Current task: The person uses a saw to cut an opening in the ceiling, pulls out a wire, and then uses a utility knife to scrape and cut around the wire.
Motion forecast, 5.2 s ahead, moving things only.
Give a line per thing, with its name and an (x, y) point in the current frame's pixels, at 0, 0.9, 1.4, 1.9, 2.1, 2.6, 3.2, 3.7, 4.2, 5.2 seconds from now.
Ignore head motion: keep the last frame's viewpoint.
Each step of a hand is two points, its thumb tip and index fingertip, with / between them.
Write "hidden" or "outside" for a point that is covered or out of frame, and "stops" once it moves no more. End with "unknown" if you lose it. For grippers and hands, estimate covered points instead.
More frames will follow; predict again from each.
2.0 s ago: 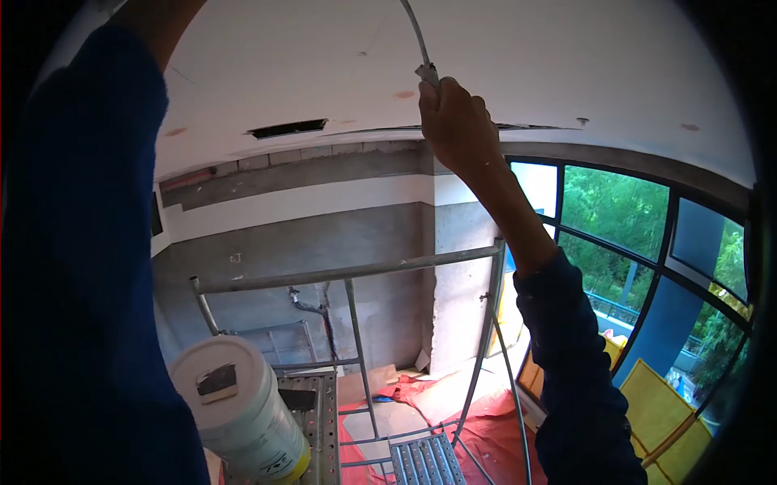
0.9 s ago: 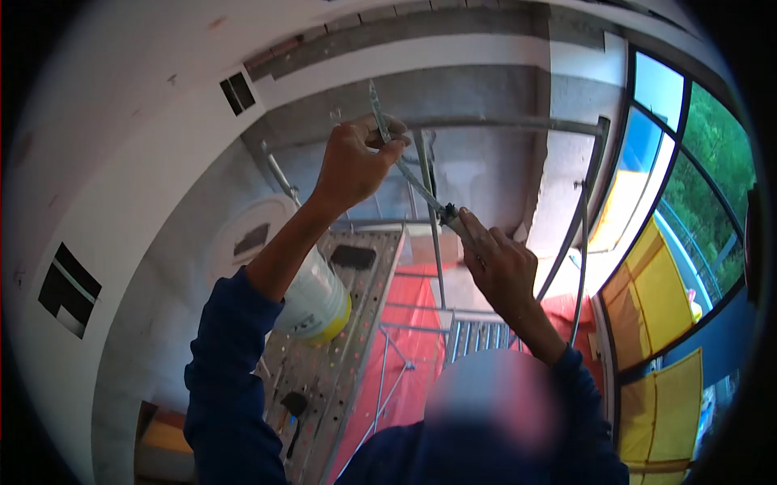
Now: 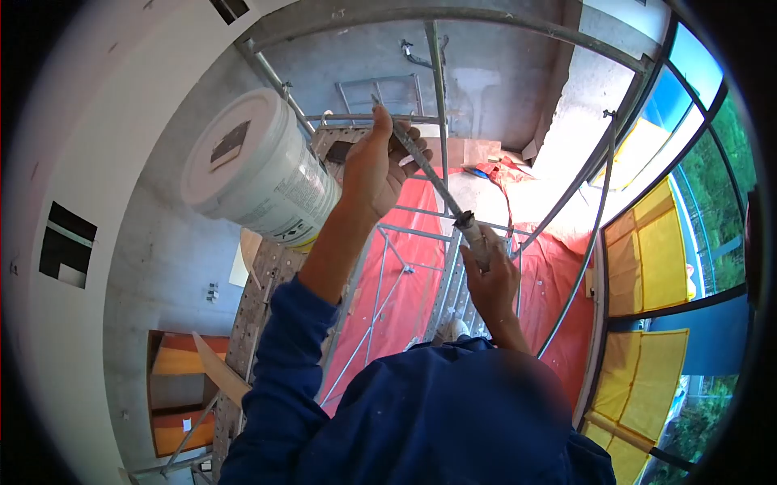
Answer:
narrow hand saw with gray handle: (465, 219) (460, 221) (443, 238) (457, 232) (466, 235) (477, 247) (476, 175) hidden hidden hidden
left hand: (376, 108)/(404, 127) (356, 146)/(375, 152) (352, 135)/(368, 161) (356, 152)/(379, 158) (357, 157)/(377, 164) (381, 170)/(398, 192) (345, 47)/(370, 52) unknown
right hand: (464, 248)/(481, 226) (469, 240)/(476, 234) (451, 246)/(440, 257) (463, 242)/(469, 260) (471, 246)/(479, 253) (487, 255)/(493, 246) (486, 221)/(505, 179) unknown

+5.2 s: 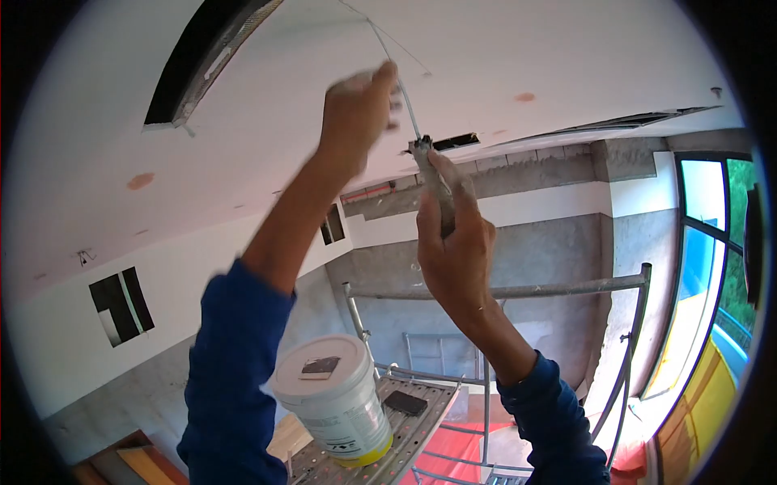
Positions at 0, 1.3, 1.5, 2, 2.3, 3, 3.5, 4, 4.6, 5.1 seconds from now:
narrow hand saw with gray handle: (421, 145) (397, 74) (380, 33) (397, 66) (386, 42) (385, 36) (402, 54) (404, 66) (398, 49) (408, 71)
left hand: (397, 68)/(399, 84) (388, 68)/(412, 81) (385, 38)/(404, 48) (394, 68)/(412, 80) (387, 40)/(404, 51) (389, 41)/(403, 52) (395, 56)/(411, 65) (395, 57)/(409, 70) (392, 48)/(405, 62) (398, 66)/(403, 78)
right hand: (425, 196)/(437, 155) (400, 107)/(400, 88) (391, 68)/(390, 53) (405, 104)/(399, 87) (396, 73)/(396, 59) (393, 70)/(394, 52) (405, 90)/(406, 82) (407, 91)/(408, 79) (405, 81)/(408, 67) (415, 101)/(415, 80)

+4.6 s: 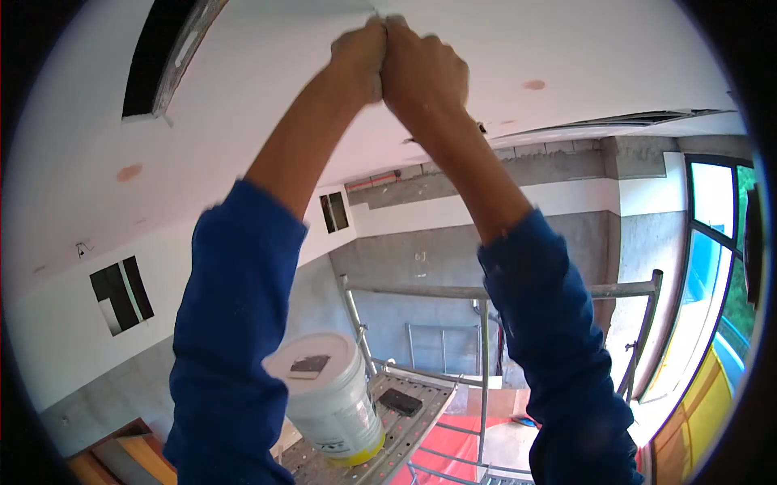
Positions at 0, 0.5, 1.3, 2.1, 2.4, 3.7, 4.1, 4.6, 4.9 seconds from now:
narrow hand saw with gray handle: (384, 21) (396, 46) (400, 44) (398, 23) (411, 62) (415, 47) (410, 32) (412, 41) (405, 60)
left hand: (379, 21)/(395, 37) (386, 41)/(393, 55) (387, 39)/(400, 52) (393, 17)/(398, 32) (401, 49)/(406, 70) (402, 37)/(410, 53) (402, 29)/(405, 48) (404, 40)/(414, 54) (397, 61)/(407, 72)
right hand: (391, 54)/(395, 40) (402, 77)/(403, 54) (406, 78)/(411, 61) (398, 57)/(404, 41) (409, 96)/(417, 76) (411, 77)/(417, 55) (410, 68)/(415, 46) (414, 75)/(417, 55) (407, 94)/(407, 73)

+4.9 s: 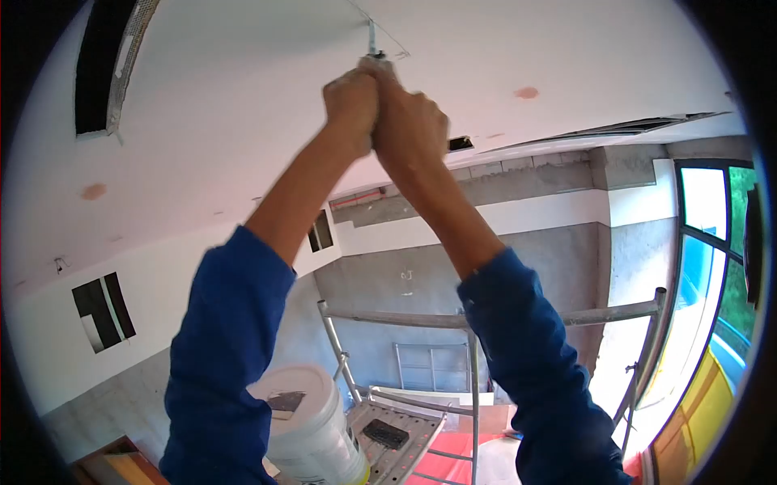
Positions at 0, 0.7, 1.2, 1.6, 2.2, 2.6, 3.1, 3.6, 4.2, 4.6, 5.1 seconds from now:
narrow hand saw with gray handle: (376, 58) (394, 53) (382, 26) (391, 63) (404, 65) (404, 69) (401, 53) (406, 50) (405, 39) (409, 52) (414, 70)
left hand: (367, 61)/(381, 74) (387, 45)/(390, 65) (382, 30)/(381, 50) (379, 65)/(397, 84) (397, 61)/(406, 79) (397, 57)/(398, 75) (397, 56)/(402, 73) (396, 43)/(395, 60) (394, 35)/(393, 52) (401, 40)/(399, 56) (404, 64)/(391, 84)
right hand: (377, 99)/(378, 74) (395, 85)/(399, 66) (393, 73)/(394, 49) (394, 114)/(395, 82) (405, 105)/(408, 82) (408, 93)/(409, 77) (404, 101)/(409, 71) (405, 81)/(405, 59) (399, 73)/(408, 46) (402, 82)/(406, 58) (409, 101)/(416, 83)

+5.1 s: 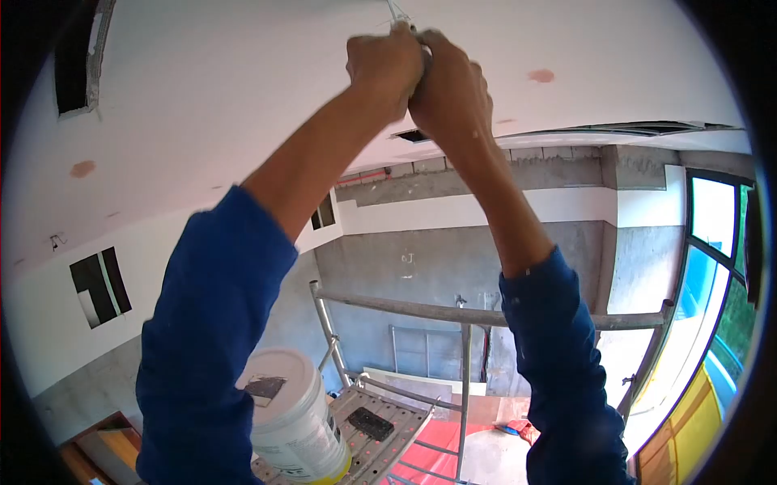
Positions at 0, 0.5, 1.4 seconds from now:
left hand: (400, 25)/(386, 48) (404, 10)/(393, 31) (409, 24)/(400, 43)
right hand: (402, 63)/(412, 44) (407, 45)/(414, 32) (414, 66)/(420, 43)

